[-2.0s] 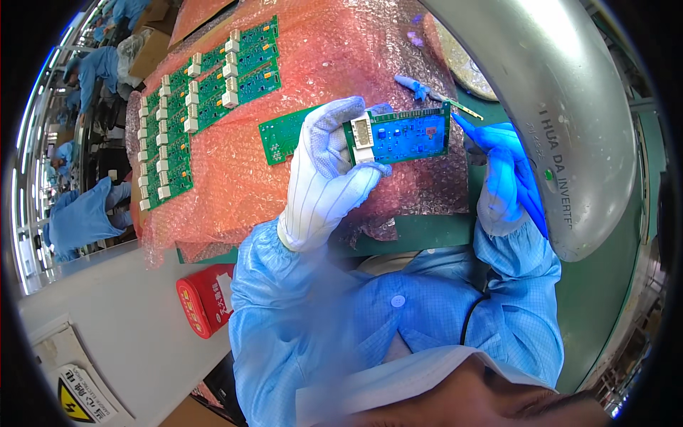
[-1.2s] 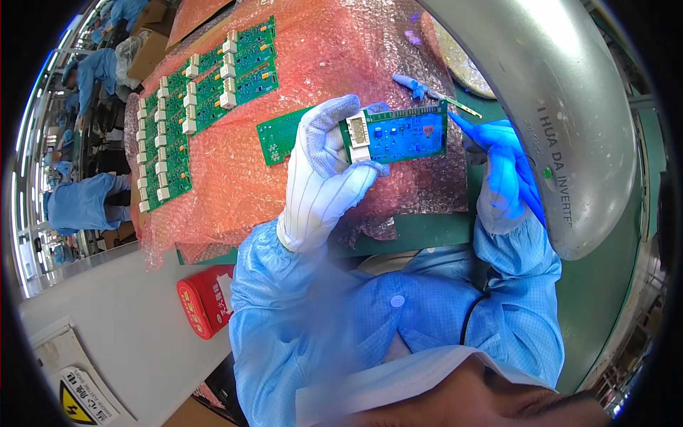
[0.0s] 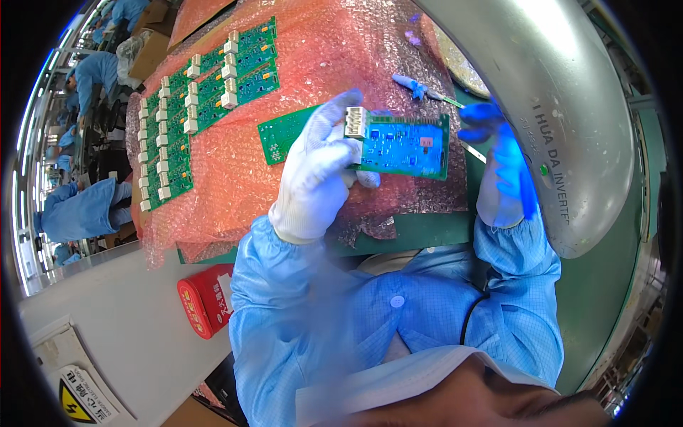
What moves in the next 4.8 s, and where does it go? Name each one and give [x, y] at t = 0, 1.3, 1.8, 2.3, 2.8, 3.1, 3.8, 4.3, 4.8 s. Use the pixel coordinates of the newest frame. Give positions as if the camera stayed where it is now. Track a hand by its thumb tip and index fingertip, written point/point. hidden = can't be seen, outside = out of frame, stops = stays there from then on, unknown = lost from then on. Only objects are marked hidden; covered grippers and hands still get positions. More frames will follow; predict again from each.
green circuit board with white connectors: [398, 144] [343, 175] [341, 191] [397, 190] [404, 180] stops
metal tool with blue cloth-wrapped tip: [420, 90] [420, 90] [419, 89] [443, 99] [453, 170] [450, 181] [435, 167] [440, 170] [442, 174]
blue pen-like stick: [520, 169] [489, 156] [454, 112] [486, 138] [470, 210] [462, 221] [442, 207] [447, 210] [454, 212]
left hand: [349, 146]/[350, 98] [399, 199]/[275, 138] [404, 218]/[277, 165] [428, 217]/[369, 169] [424, 202]/[389, 150] [415, 198]/[381, 152] [422, 196]/[387, 153] [423, 193]/[387, 153] [421, 190]/[387, 152]
right hand: [511, 138]/[489, 108] [479, 125]/[473, 113] [453, 107]/[453, 102] [470, 117]/[461, 101] [464, 209]/[456, 176] [454, 221]/[447, 186] [443, 205]/[432, 158] [442, 210]/[434, 171] [435, 206]/[429, 168]

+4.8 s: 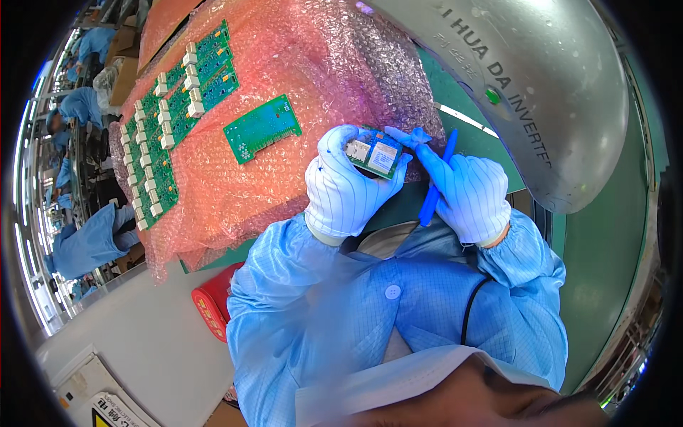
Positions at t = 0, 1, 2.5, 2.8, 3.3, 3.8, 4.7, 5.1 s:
green circuit board with white connectors: [375, 151] [373, 151] [357, 164] [325, 155] [311, 151] [332, 152] [300, 117] [302, 113]
metal tool with blue cloth-wrapped tip: [414, 139] [414, 134] [442, 81] [416, 73] [403, 99] [399, 82] [398, 57] [374, 80]
blue pen-like stick: [439, 178] [435, 169] [489, 134] [485, 127] [472, 140] [461, 134] [450, 105] [441, 101]
left hand: [400, 159]/[354, 126] [400, 160]/[353, 125] [401, 164]/[313, 142] [385, 157]/[260, 155] [373, 157]/[245, 142] [378, 174]/[288, 154] [255, 133]/[254, 69] [253, 117]/[260, 112]
right hand: [418, 175]/[402, 135] [435, 173]/[416, 140] [471, 110]/[458, 79] [478, 107]/[462, 75] [459, 129]/[447, 98] [445, 143]/[435, 108] [427, 96]/[419, 71] [420, 100]/[417, 82]

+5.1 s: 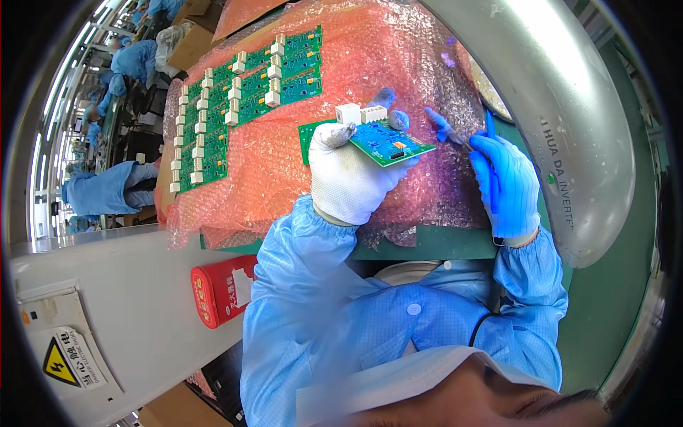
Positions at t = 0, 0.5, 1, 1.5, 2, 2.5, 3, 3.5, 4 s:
green circuit board with white connectors: [309, 137] [309, 137] [309, 137] [335, 138] [448, 132] [441, 133] stops
metal tool with blue cloth-wrapped tip: [446, 130] [463, 118] [443, 101] stops
blue pen-like stick: [492, 162] [501, 166] [505, 155] [509, 142] [513, 127] [511, 130] [508, 134] [504, 126] [504, 121]
left hand: [338, 127]/[346, 125] [338, 128]/[386, 92] [419, 213]/[409, 139] [335, 162]/[333, 115] [434, 173]/[401, 91] [416, 172]/[398, 100] [417, 172]/[401, 103] [393, 160]/[405, 99] [396, 147]/[402, 108]
right hand: [475, 156]/[478, 141] [484, 159]/[489, 144] [581, 155]/[580, 140] [618, 159]/[625, 156] [502, 109]/[478, 89] [498, 104]/[475, 96] [498, 128]/[477, 120] [498, 115]/[473, 103] [518, 129]/[492, 107]

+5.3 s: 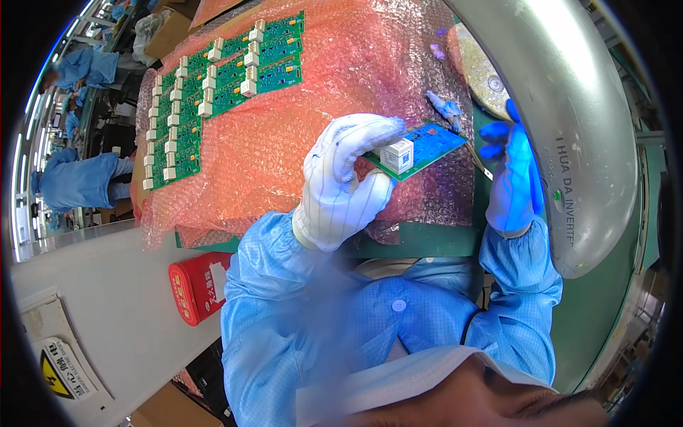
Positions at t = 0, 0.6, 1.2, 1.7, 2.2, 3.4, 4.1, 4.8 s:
green circuit board with white connectors: [416, 148] [411, 145] [406, 140] [414, 154] [413, 155] [384, 122] [374, 136] [310, 137]
blue pen-like stick: [529, 160] [499, 143] [505, 155] [507, 181] [505, 180] [524, 156] [485, 146] hidden
left hand: [374, 172]/[392, 130] [392, 174]/[401, 158] [410, 185]/[376, 98] [408, 189]/[397, 118] [408, 192]/[396, 118] [376, 167]/[341, 74] [321, 127]/[362, 94] [270, 150]/[289, 100]
right hand: [522, 128]/[504, 111] [478, 136]/[471, 104] [490, 143]/[477, 107] [497, 156]/[486, 161] [495, 157]/[485, 160] [491, 143]/[496, 131] [471, 146]/[465, 120] outside

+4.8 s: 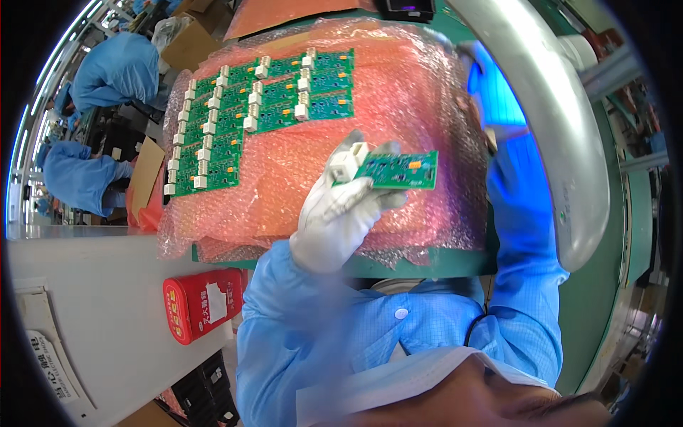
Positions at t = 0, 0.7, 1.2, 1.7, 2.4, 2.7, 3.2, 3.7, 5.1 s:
green circuit board with white connectors: [387, 169] [341, 190] [344, 186] [452, 241] stops
metal tool with blue cloth-wrapped tip: hidden hidden hidden [501, 188] [489, 233] [488, 232] [491, 238] [486, 232] [487, 244]
blue pen-like stick: hidden hidden hidden [516, 226] [491, 263] [489, 263] [491, 268] [484, 263] [499, 271]
left hand: [354, 174]/[367, 133] [332, 205]/[312, 160] [369, 212]/[318, 158] [462, 262]/[435, 218] [458, 249]/[441, 215] [460, 246]/[446, 218] [462, 243]/[448, 217] [463, 244]/[447, 218] [460, 250]/[446, 220]
right hand: [474, 58]/[468, 50] [427, 1]/outside [426, 12]/[433, 14] [500, 212]/[508, 199] [486, 255]/[489, 240] [484, 254]/[486, 238] [485, 254]/[488, 237] [485, 253]/[487, 238] [490, 259]/[492, 246]

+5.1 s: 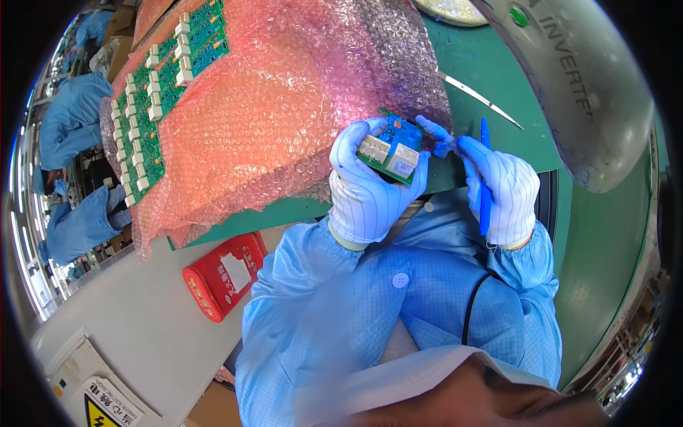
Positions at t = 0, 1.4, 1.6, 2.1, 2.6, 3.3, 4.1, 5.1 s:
green circuit board with white connectors: [392, 146] [397, 149] [398, 148] [388, 125] [397, 112] [395, 111] [394, 116] [387, 116]
metal tool with blue cloth-wrapped tip: [443, 141] [440, 141] [447, 130] [475, 101] [455, 128] [440, 132] [454, 134] [450, 145]
blue pen-like stick: [486, 177] [478, 180] [479, 169] [529, 137] [524, 148] [511, 160] [525, 165] [520, 177]
left hand: [419, 156]/[366, 123] [429, 157]/[374, 126] [427, 157]/[374, 127] [335, 104]/[364, 91] [354, 71]/[380, 91] [352, 74]/[375, 99] [350, 80]/[380, 92] [345, 83]/[365, 99]
right hand: [469, 161]/[464, 142] [469, 162]/[461, 141] [470, 156]/[461, 135] [501, 116]/[498, 114] [494, 135]/[486, 113] [482, 145]/[474, 124] [488, 143]/[482, 122] [490, 153]/[487, 133]

